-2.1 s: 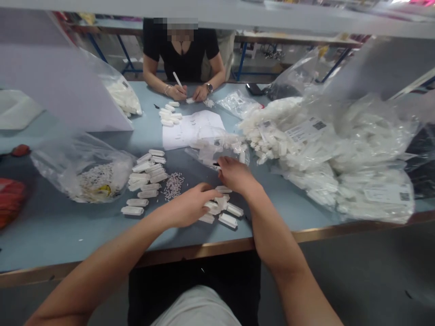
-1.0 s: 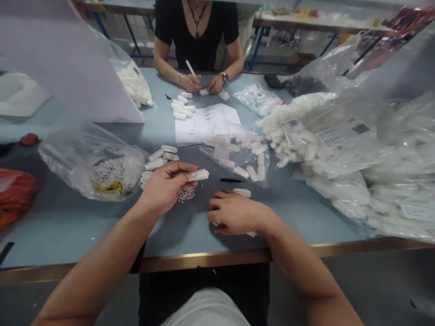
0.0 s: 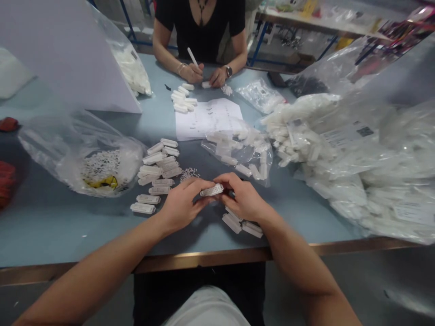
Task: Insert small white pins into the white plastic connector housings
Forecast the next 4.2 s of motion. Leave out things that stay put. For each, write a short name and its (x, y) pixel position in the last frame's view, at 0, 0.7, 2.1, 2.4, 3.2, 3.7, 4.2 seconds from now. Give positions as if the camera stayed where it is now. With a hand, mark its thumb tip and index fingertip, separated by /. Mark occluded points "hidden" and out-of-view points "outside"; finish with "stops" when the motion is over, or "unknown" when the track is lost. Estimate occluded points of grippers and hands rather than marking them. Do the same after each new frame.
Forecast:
white plastic connector housing: (212, 190) (222, 224) (211, 194) (211, 195) (214, 194) stops
left hand: (210, 195)/(213, 186) (213, 229)/(219, 227) (208, 198)/(208, 182) (208, 198)/(209, 184) (208, 197)/(210, 187) (204, 196)/(210, 185) (203, 197)/(210, 186)
right hand: (220, 195)/(214, 183) (216, 180)/(212, 182) (218, 191)/(209, 193) (216, 192)/(208, 195) (209, 198)/(211, 188) stops

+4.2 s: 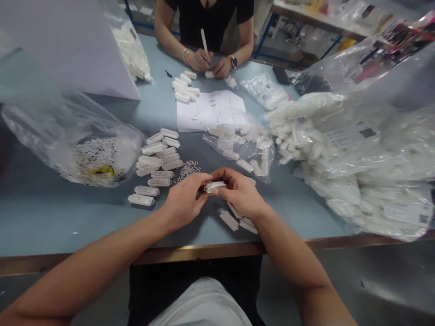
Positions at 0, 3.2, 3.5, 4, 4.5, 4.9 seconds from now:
white plastic connector housing: (215, 186) hidden (213, 181) (211, 179) (220, 195) (213, 187)
right hand: (210, 189)/(210, 179) (160, 173)/(163, 179) (226, 165)/(224, 165) (224, 178)/(219, 177) (227, 178)/(221, 176) (218, 186)/(217, 186)

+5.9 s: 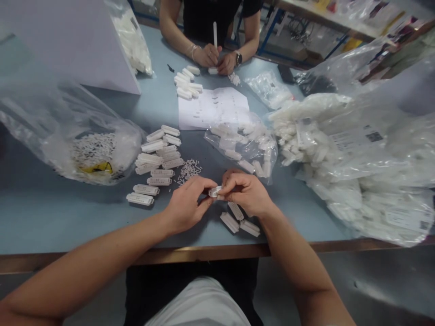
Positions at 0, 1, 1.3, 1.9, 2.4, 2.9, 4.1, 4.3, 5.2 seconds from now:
white plastic connector housing: (217, 191) (227, 223) (227, 225) (223, 206) (216, 188) (212, 185) (213, 184) (213, 185) (204, 174)
left hand: (210, 193)/(214, 189) (216, 226)/(228, 224) (218, 229)/(229, 228) (218, 209)/(223, 203) (214, 192)/(213, 183) (212, 190)/(210, 180) (210, 187)/(212, 182) (210, 188)/(212, 182) (204, 179)/(202, 170)
right hand: (215, 197)/(223, 196) (212, 178)/(206, 175) (200, 182)/(191, 182) (210, 178)/(206, 182) (223, 173)/(220, 173) (221, 184)/(214, 187) (217, 183)/(217, 175) (215, 182)/(217, 176) (228, 174)/(224, 173)

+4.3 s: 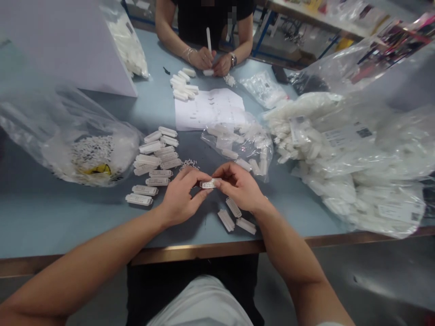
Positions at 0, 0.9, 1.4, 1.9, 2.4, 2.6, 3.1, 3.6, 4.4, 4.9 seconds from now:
white plastic connector housing: (210, 184) (202, 173) (207, 181) (210, 184) (209, 181) (210, 182) (195, 167) (203, 174) (207, 180) (210, 184)
left hand: (208, 186)/(209, 181) (201, 178)/(200, 170) (205, 186)/(207, 175) (203, 188)/(210, 178) (205, 185)/(207, 176) (205, 185)/(207, 176) (195, 172)/(190, 159) (200, 178)/(199, 169) (205, 185)/(206, 175) (205, 186)/(209, 178)
right hand: (213, 180)/(214, 175) (225, 173)/(221, 172) (215, 179)/(212, 181) (213, 183)/(210, 178) (212, 181)/(210, 174) (211, 181)/(212, 174) (208, 175)/(209, 178) (223, 171)/(219, 167) (214, 179)/(213, 179) (212, 182)/(215, 174)

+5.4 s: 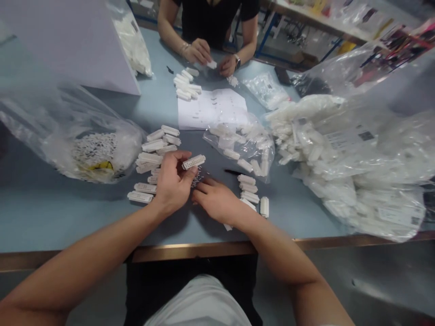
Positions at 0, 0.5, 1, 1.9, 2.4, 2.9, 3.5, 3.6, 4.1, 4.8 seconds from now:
white plastic connector housing: (194, 162) (203, 171) (209, 178) (199, 167) (200, 169) (207, 176) (208, 179) (210, 180) (200, 170) (198, 167)
left hand: (193, 167)/(187, 155) (202, 177)/(199, 163) (206, 184)/(206, 172) (199, 174)/(199, 166) (199, 173)/(198, 166) (204, 180)/(205, 172) (205, 183)/(208, 175) (204, 184)/(209, 176) (201, 175)/(199, 165) (199, 173)/(195, 161)
right hand: (192, 201)/(194, 201) (228, 171)/(222, 170) (219, 176)/(217, 177) (214, 171)/(215, 164) (214, 171)/(212, 173) (225, 171)/(220, 171) (221, 175)/(213, 176) (220, 176)/(214, 176) (213, 174)/(213, 165) (220, 174)/(217, 172)

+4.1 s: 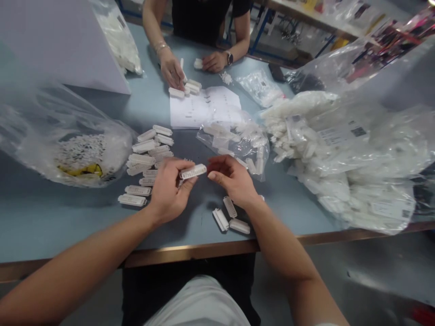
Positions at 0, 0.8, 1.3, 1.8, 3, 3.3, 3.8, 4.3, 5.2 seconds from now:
left hand: (194, 176)/(192, 166) (193, 174)/(188, 162) (198, 179)/(195, 169) (199, 180)/(198, 173) unknown
right hand: (207, 174)/(207, 165) (214, 174)/(212, 172) (215, 171)/(209, 171) (214, 177)/(205, 173) (196, 180)/(196, 181) (199, 178)/(199, 180) (218, 169)/(214, 167) (213, 174)/(205, 172) (213, 178)/(200, 173)

